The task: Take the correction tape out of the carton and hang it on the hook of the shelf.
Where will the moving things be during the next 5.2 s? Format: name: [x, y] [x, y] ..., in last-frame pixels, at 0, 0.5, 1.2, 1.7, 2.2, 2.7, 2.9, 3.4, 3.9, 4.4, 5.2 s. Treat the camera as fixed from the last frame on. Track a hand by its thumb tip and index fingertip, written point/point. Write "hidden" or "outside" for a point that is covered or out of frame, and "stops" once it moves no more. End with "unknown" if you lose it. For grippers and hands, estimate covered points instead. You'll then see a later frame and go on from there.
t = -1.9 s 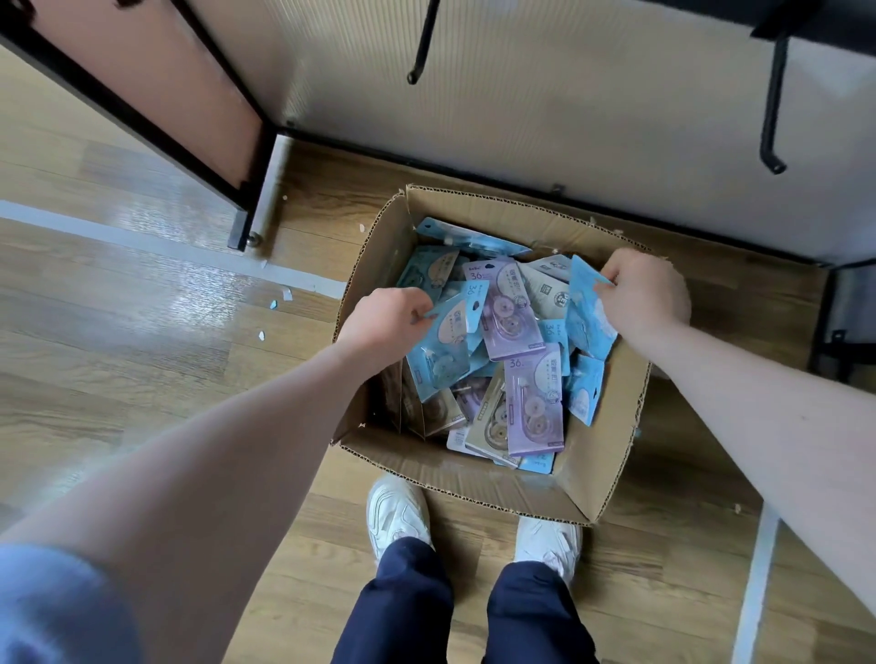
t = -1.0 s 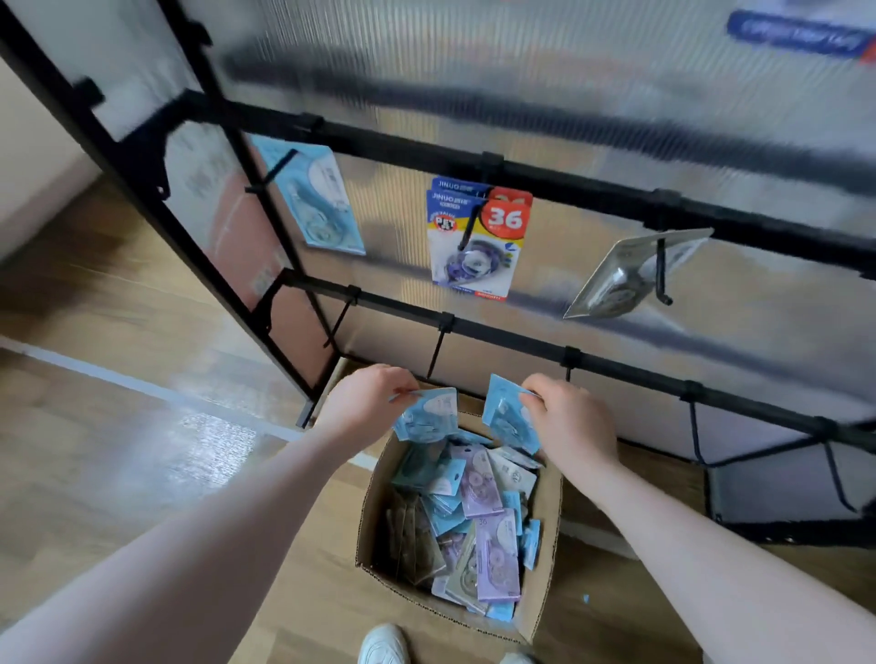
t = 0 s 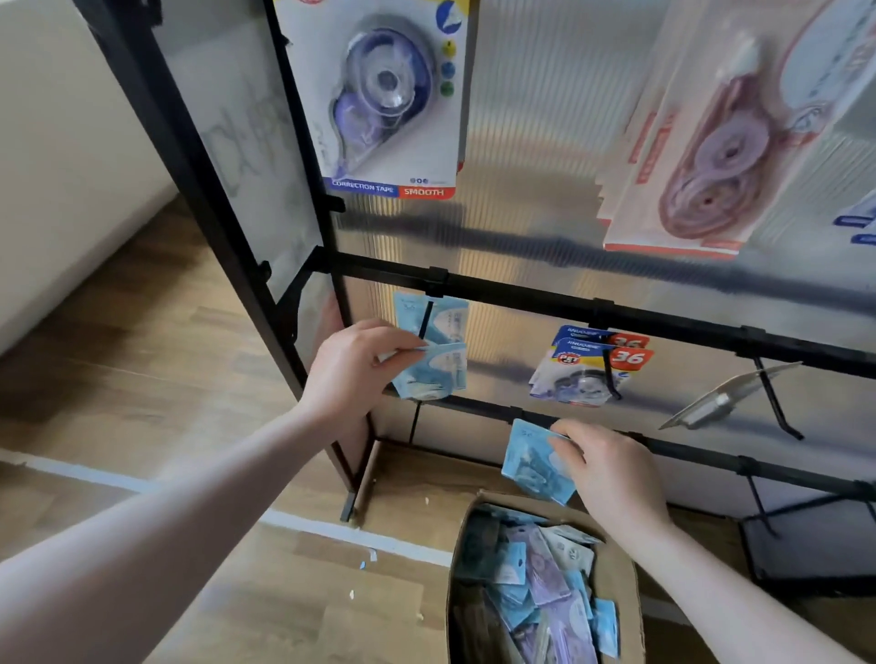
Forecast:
light blue correction tape pack: [431, 372] [425, 380] [430, 347] [435, 333] [418, 327] [418, 327] [418, 327] [418, 327] hidden hidden hidden
light blue correction tape pack: [539, 461] [538, 446] [533, 446] [528, 440] [500, 423] [425, 394] [419, 383] [425, 369] [426, 349] stops
left hand: [416, 352]/[420, 343] [408, 345]/[421, 344] [422, 316]/[431, 313] [423, 312]/[435, 302] [346, 369]/[343, 328] [306, 414]/[298, 371] [298, 428]/[290, 385] [306, 428]/[301, 399] [316, 428]/[312, 400] [342, 432]/[333, 396] [544, 550]/[517, 508]
right hand: [555, 438]/[554, 435] [553, 427]/[553, 421] [546, 426]/[544, 420] [542, 422]/[541, 417] [510, 404]/[510, 396] [422, 353]/[424, 356] [421, 353]/[418, 337] [436, 349]/[416, 321] [442, 335]/[417, 300] [498, 385]/[503, 339] [719, 583]/[717, 540]

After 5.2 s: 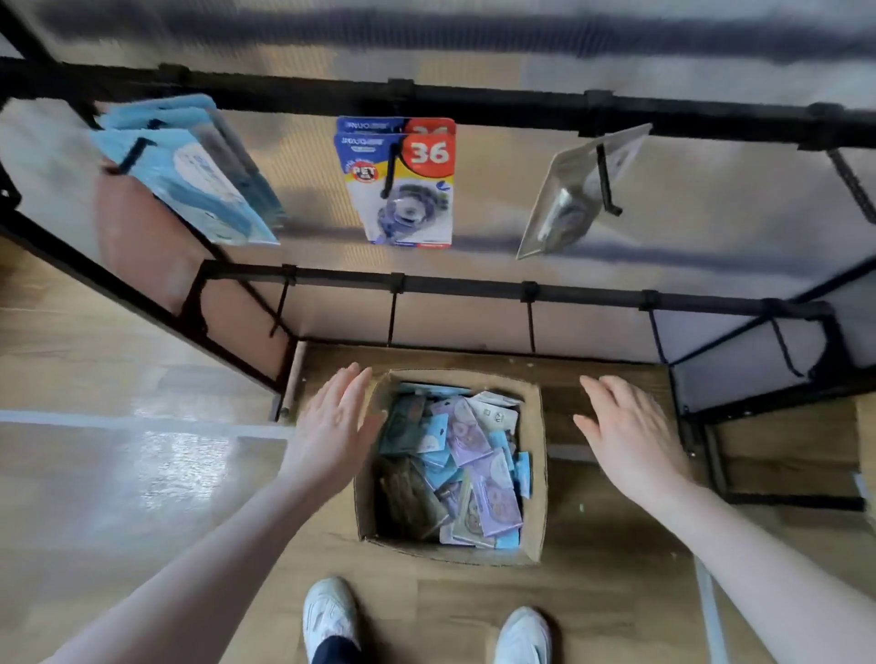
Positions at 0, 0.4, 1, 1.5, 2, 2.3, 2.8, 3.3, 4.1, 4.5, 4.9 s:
light blue correction tape pack: [426, 434] [426, 434] [426, 434] [426, 434] [410, 448] [420, 452] [425, 449] [419, 450] [417, 434] [425, 416] [426, 382]
red, blue and white correction tape pack: [495, 398] [495, 398] [495, 398] [495, 398] [495, 398] [495, 398] [495, 398] [489, 403] [511, 420] [511, 409] [522, 376]
left hand: [385, 406]/[366, 370] [431, 442]/[418, 398] [425, 429]/[457, 411] [436, 430]/[469, 425] [424, 437]/[425, 435] [429, 436]/[428, 432] [430, 432]/[427, 429] [420, 430]/[419, 425] [416, 415]/[414, 413] [422, 392]/[418, 391] [417, 355]/[414, 351]
right hand: [576, 412]/[583, 371] [583, 453]/[586, 419] [528, 461]/[528, 431] [535, 477]/[533, 453] [540, 483]/[533, 459] [536, 474]/[532, 450] [503, 424]/[508, 409] [498, 398]/[499, 414] [530, 419]/[526, 422] [543, 399]/[539, 404] [546, 355]/[550, 354]

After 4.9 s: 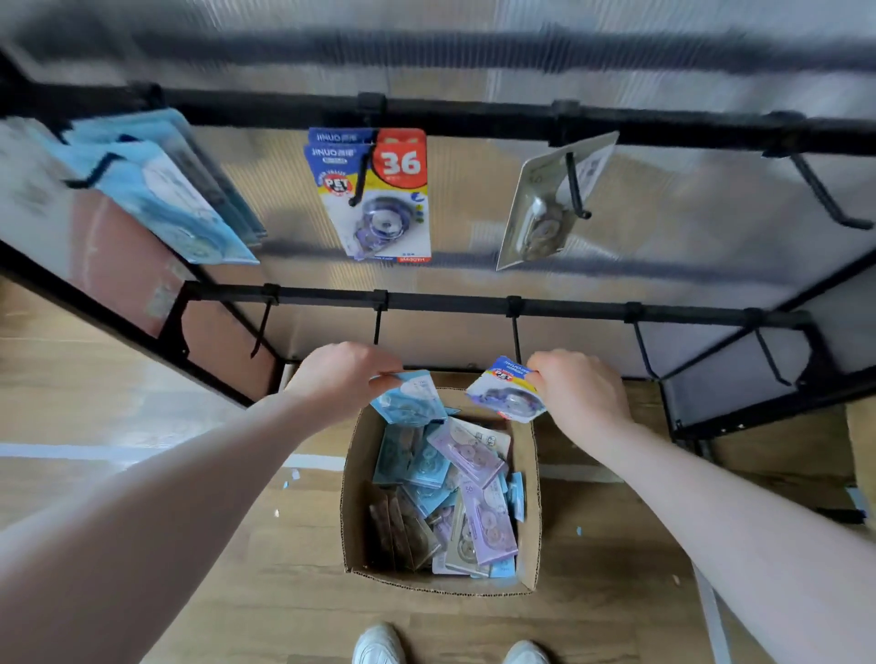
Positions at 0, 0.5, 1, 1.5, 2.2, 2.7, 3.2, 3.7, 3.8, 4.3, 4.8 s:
light blue correction tape pack: [409, 398] [306, 335] [207, 315] [132, 232] [142, 225] [132, 244] [158, 210] [163, 216] stops
red, blue and white correction tape pack: [508, 390] [460, 304] [351, 255] [362, 258] [345, 246] [356, 239] [361, 219] [375, 217] stops
left hand: [399, 371]/[397, 368] [287, 289]/[295, 283] [172, 269]/[191, 261] [75, 192]/[98, 196] [83, 197]/[86, 176] [61, 196]/[89, 176] [93, 174]/[123, 151] [63, 188]/[106, 142] [87, 212]/[116, 153] [200, 293]/[195, 226] [356, 433]/[358, 387]
right hand: [530, 367]/[535, 367] [455, 251]/[466, 244] [361, 243]/[362, 210] [373, 271]/[366, 222] [328, 211]/[324, 163] [339, 212]/[340, 166] [359, 200]/[358, 151] [432, 234]/[435, 159] [441, 252]/[449, 176] [485, 342]/[498, 283] [492, 413]/[502, 370]

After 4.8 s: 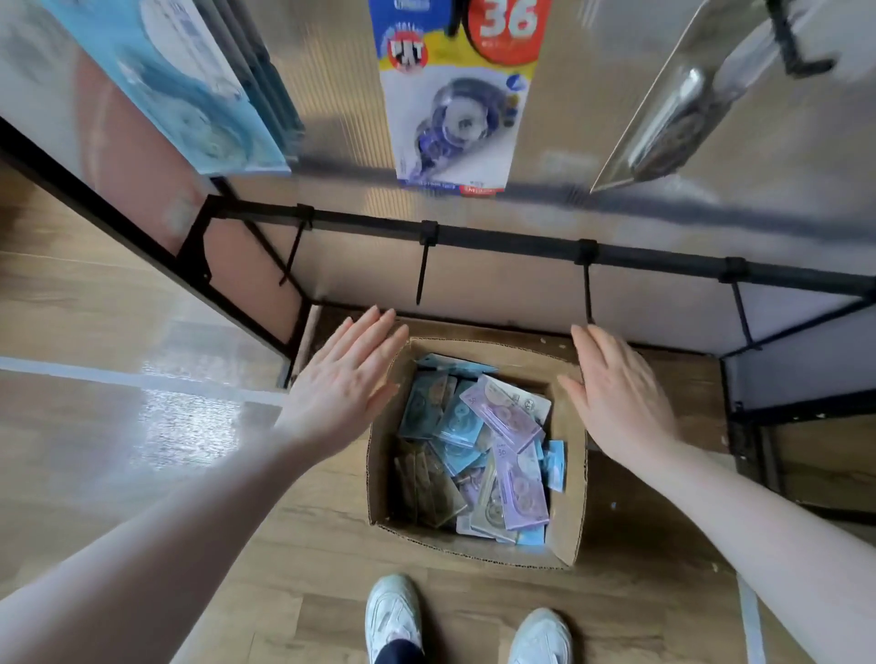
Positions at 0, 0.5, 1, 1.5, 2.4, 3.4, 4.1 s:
light blue correction tape pack: [424, 408] [424, 408] [424, 408] [425, 422] [428, 438] [436, 414] [336, 253]
purple correction tape pack: [501, 412] [501, 412] [501, 412] [501, 412] [510, 426] [554, 400] [602, 277]
left hand: [396, 379]/[400, 326] [451, 414]/[445, 382] [447, 407]/[438, 380] [450, 417]/[438, 398] [433, 410]/[434, 405] [435, 381]/[435, 377] [287, 141]/[304, 143]
right hand: [559, 371]/[575, 322] [533, 400]/[540, 372] [539, 408]/[547, 389] [521, 408]/[505, 388] [493, 399]/[473, 388] [558, 366]/[560, 382] [625, 209]/[612, 247]

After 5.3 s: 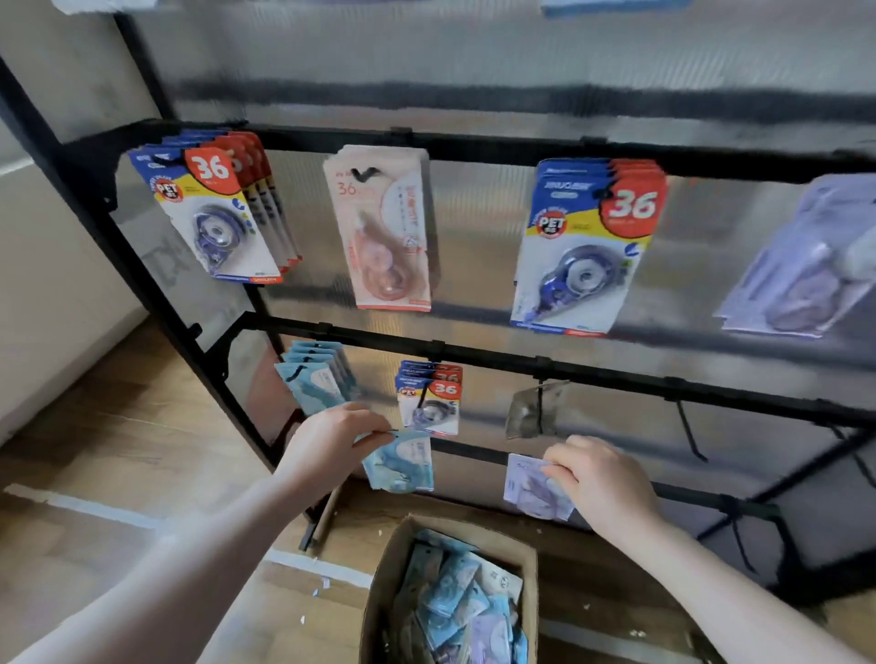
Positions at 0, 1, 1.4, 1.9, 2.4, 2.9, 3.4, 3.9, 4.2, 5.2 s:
light blue correction tape pack: [398, 461] [682, 478] [680, 499] [659, 443] [663, 422] [657, 428] stops
purple correction tape pack: [538, 487] [834, 556] [823, 546] [790, 529] [790, 524] [839, 466] outside outside outside [847, 278]
left hand: [390, 432]/[389, 427] [716, 441]/[709, 434] [701, 460]/[702, 441] [664, 417]/[681, 399] [651, 421]/[673, 399] [667, 423]/[673, 395] [723, 365]/[693, 344] [725, 322]/[712, 286] [726, 300]/[711, 268] [697, 318]/[688, 288]
right hand: [549, 464]/[548, 470] [860, 568]/outside [845, 547]/[866, 550] [807, 522]/[824, 527] [810, 521]/[826, 523] [869, 434]/[863, 445] outside outside outside outside

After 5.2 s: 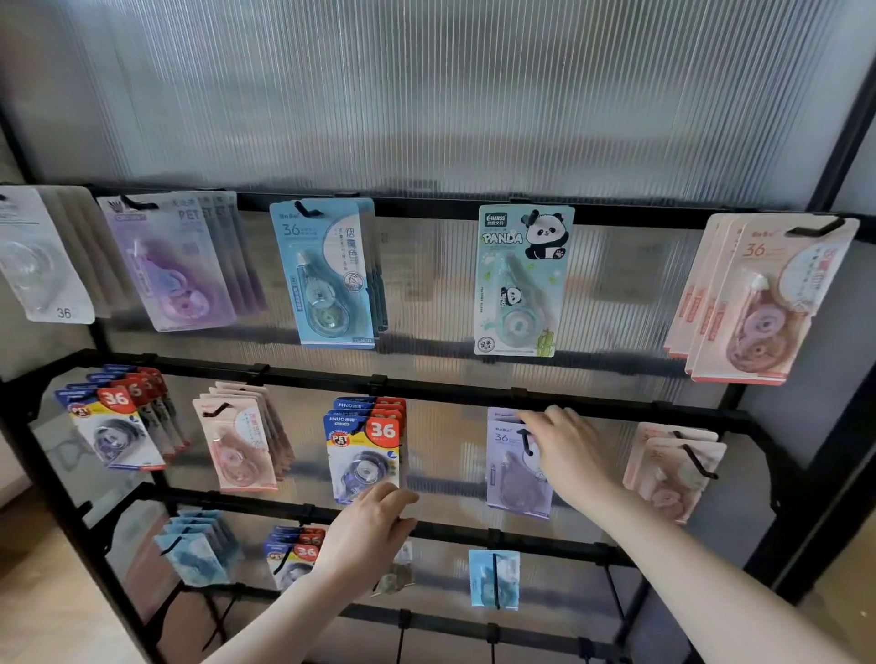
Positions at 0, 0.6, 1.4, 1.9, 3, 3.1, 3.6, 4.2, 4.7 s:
left hand: [417, 505]/[423, 481] [416, 525]/[414, 488] [383, 625]/[377, 558] [266, 595]/[279, 538] outside outside outside outside outside
right hand: [542, 445]/[522, 410] [574, 513]/[567, 457] [508, 602]/[518, 532] [393, 603]/[412, 551] outside outside outside outside outside

